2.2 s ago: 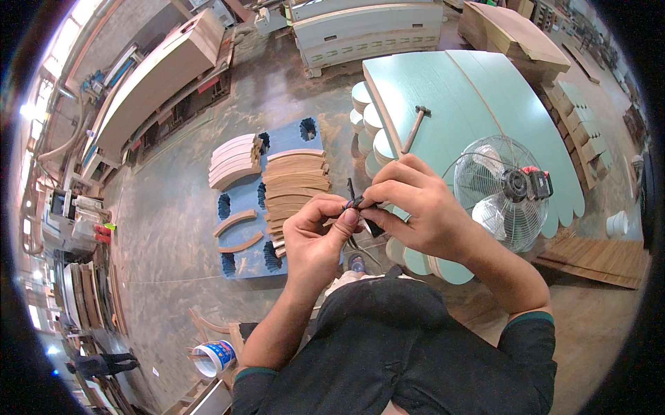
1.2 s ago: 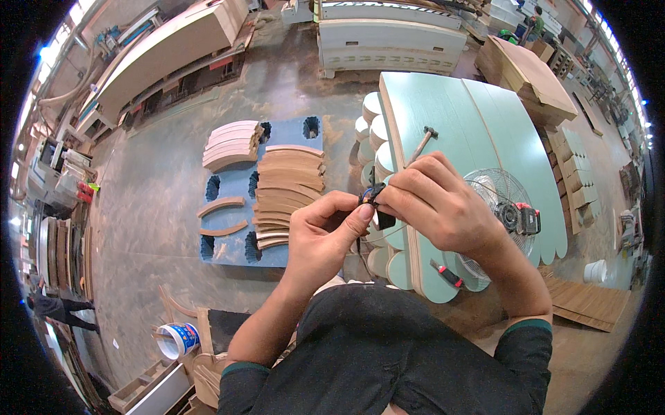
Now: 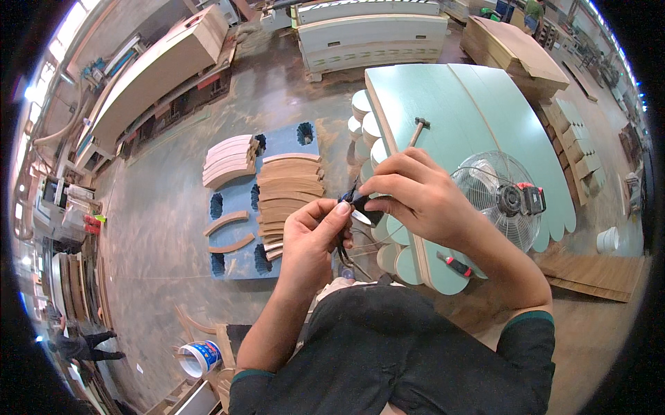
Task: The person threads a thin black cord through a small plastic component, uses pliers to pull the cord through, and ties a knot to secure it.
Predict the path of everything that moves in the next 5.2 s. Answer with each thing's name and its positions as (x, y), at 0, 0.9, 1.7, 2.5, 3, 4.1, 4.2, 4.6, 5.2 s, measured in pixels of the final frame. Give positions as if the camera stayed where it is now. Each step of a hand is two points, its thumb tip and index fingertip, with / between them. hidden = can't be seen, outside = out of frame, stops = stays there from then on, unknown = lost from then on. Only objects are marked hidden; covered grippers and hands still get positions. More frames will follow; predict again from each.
thin black cord with spliced ends: (348, 198) (350, 194) (390, 278) (385, 275) (383, 274) (386, 276) (386, 276) (386, 275) (371, 276)
roll of black electrical tape: (368, 212) (379, 209) (395, 309) (389, 307) (387, 306) (390, 307) (390, 306) (389, 307) (381, 305)
red and black utility knife: (455, 265) (455, 265) (449, 263) (410, 283) (408, 282) (406, 283) (406, 282) (404, 281) (444, 260)
left hand: (343, 205)/(349, 208) (360, 202)/(360, 196) (399, 285)/(395, 279) (393, 281)/(388, 273) (391, 280)/(385, 273) (395, 282)/(391, 276) (395, 282)/(391, 276) (394, 283)/(390, 276) (379, 282)/(374, 277)
right hand: (376, 207)/(373, 193) (442, 213)/(443, 204) (446, 269)/(443, 254) (414, 286)/(408, 273) (411, 286)/(404, 273) (407, 285)/(402, 272) (408, 285)/(402, 271) (409, 284)/(402, 270) (440, 265)/(446, 253)

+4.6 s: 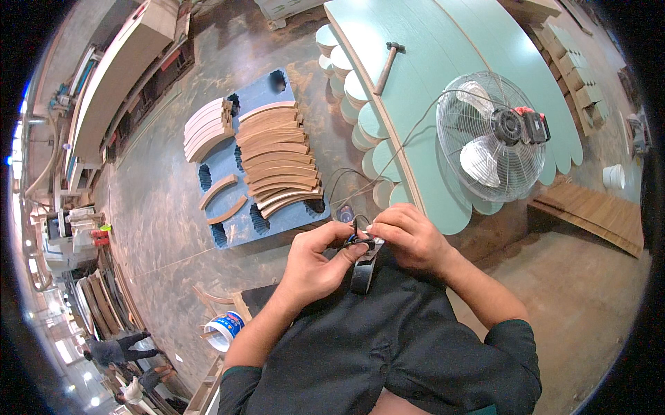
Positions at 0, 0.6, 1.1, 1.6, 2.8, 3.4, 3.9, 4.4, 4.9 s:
thin black cord with spliced ends: (354, 239) (338, 239) (345, 233) (347, 233) (306, 214) (288, 211) (297, 215) (302, 211) (292, 206)
roll of black electrical tape: (362, 276) (353, 273) (365, 262) (364, 260) (389, 204) hidden hidden hidden hidden
red and black utility knife: (378, 242) (440, 196) (441, 209) stops
left hand: (364, 248)/(359, 239) (348, 246)/(343, 240) (354, 237)/(348, 229) (355, 235)/(348, 230) (318, 215)/(315, 208) (297, 213)/(298, 205) (308, 219)/(310, 208) (305, 224)/(305, 211) (297, 225)/(271, 196)
right hand: (389, 242)/(375, 228) (437, 202)/(442, 188) (377, 226)/(368, 218) (367, 242)/(367, 235) (401, 205)/(400, 202) (423, 193)/(423, 180) (320, 224)/(307, 201) (320, 215)/(314, 206) (306, 213)/(301, 198)

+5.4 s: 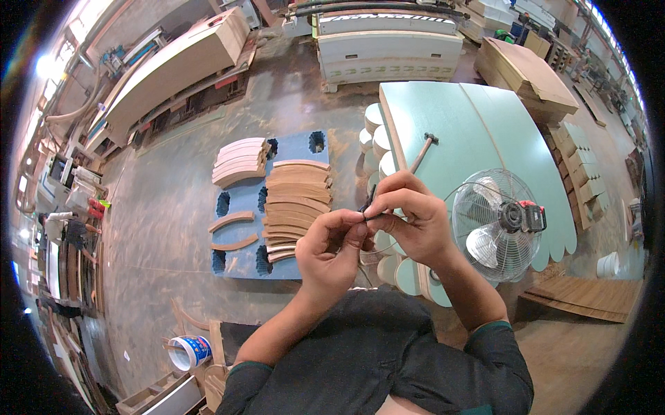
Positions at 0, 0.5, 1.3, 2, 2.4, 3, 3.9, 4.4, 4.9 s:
thin black cord with spliced ends: (366, 213) (369, 209) (372, 217) (369, 209) (380, 211) (363, 202) (362, 204) (371, 203) (372, 195)
left hand: (363, 228)/(357, 216) (365, 229)/(357, 217) (363, 214)/(371, 223) (366, 215)/(371, 221) (370, 216)/(375, 231) (358, 212)/(362, 211) (359, 214)/(359, 210) (371, 216)/(371, 202) (369, 210)/(368, 205)
right hand: (370, 223)/(373, 207) (373, 226)/(376, 208) (392, 225)/(382, 226) (393, 231)/(387, 211) (392, 225)/(385, 213) (378, 222)/(379, 199) (371, 222)/(374, 205) (381, 204)/(379, 202) (384, 198)/(383, 196)

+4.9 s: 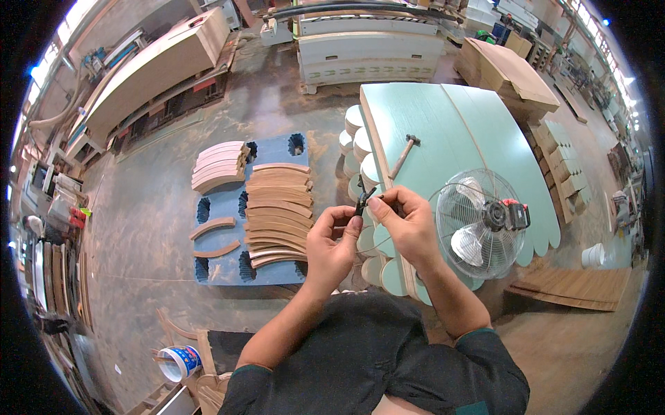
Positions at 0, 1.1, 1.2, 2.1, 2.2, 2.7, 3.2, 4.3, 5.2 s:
thin black cord with spliced ends: (362, 203) (359, 226) (359, 228) (352, 229) (352, 229) (348, 222) (351, 226) (355, 212) (369, 211)
left hand: (358, 219)/(357, 213) (357, 231)/(358, 228) (356, 233)/(358, 232) (344, 232)/(352, 234) (345, 233)/(352, 232) (345, 230)/(348, 221) (351, 236)/(350, 221) (355, 227)/(353, 214) (361, 217)/(370, 215)
right hand: (374, 206)/(373, 204) (365, 220)/(366, 215) (364, 221)/(367, 219) (365, 224)/(359, 218) (364, 224)/(360, 219) (366, 228)/(364, 217) (366, 230)/(366, 217) (365, 211)/(361, 205) (381, 213)/(374, 203)

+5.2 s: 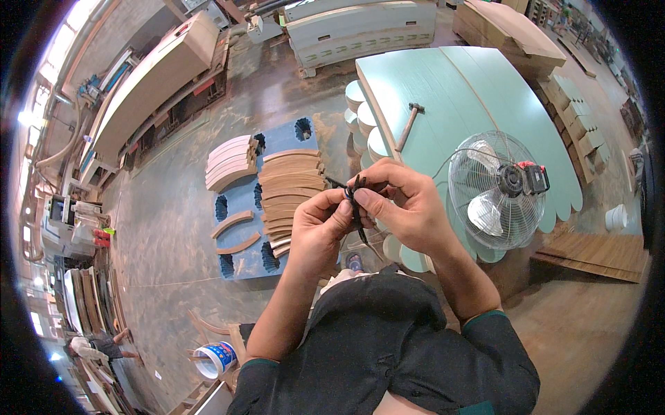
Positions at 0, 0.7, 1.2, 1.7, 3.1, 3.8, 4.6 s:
thin black cord with spliced ends: (352, 194) (355, 195) (365, 195) (369, 192) (375, 195) (377, 202) (383, 194)
red and black utility knife: hidden hidden hidden hidden hidden (451, 250) (398, 234)
left hand: (345, 201)/(357, 197) (352, 204)/(348, 193) (355, 205)/(351, 193) (359, 197)/(365, 192) (360, 196)/(365, 195) (367, 202)/(372, 203) (377, 201)/(382, 197)
right hand: (363, 195)/(355, 185) (371, 208)/(377, 183) (380, 196)/(382, 188) (383, 194)/(383, 187) (409, 192)/(405, 169) (453, 264)/(462, 251) (404, 256)/(413, 219)

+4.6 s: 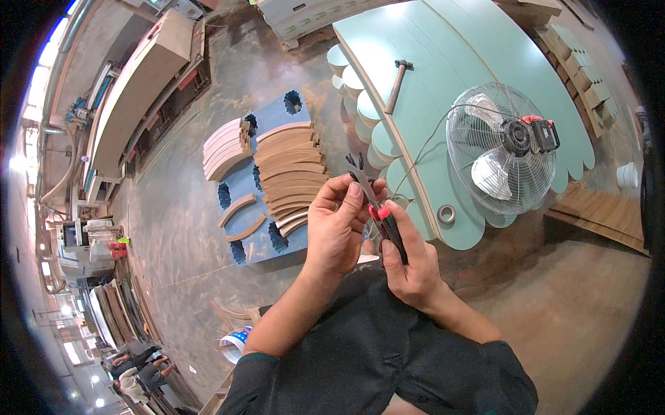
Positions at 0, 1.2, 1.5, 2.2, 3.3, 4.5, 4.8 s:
thin black cord with spliced ends: (357, 176) (368, 174) (366, 174) (370, 172) (366, 181) (369, 198) (368, 197)
red and black utility knife: (384, 216) (392, 209) (385, 213) (391, 212) (425, 190) (393, 177) (399, 174)
left hand: (351, 185)/(357, 180) (356, 182)/(362, 175) (351, 184)/(359, 178) (355, 182)/(363, 179) (354, 191)/(364, 186) stops
right hand: (388, 246)/(394, 203) (394, 236)/(401, 192) (390, 243)/(398, 195) (391, 239)/(405, 194) (404, 220)/(411, 180) (378, 207)/(387, 203) (376, 205)/(385, 195)

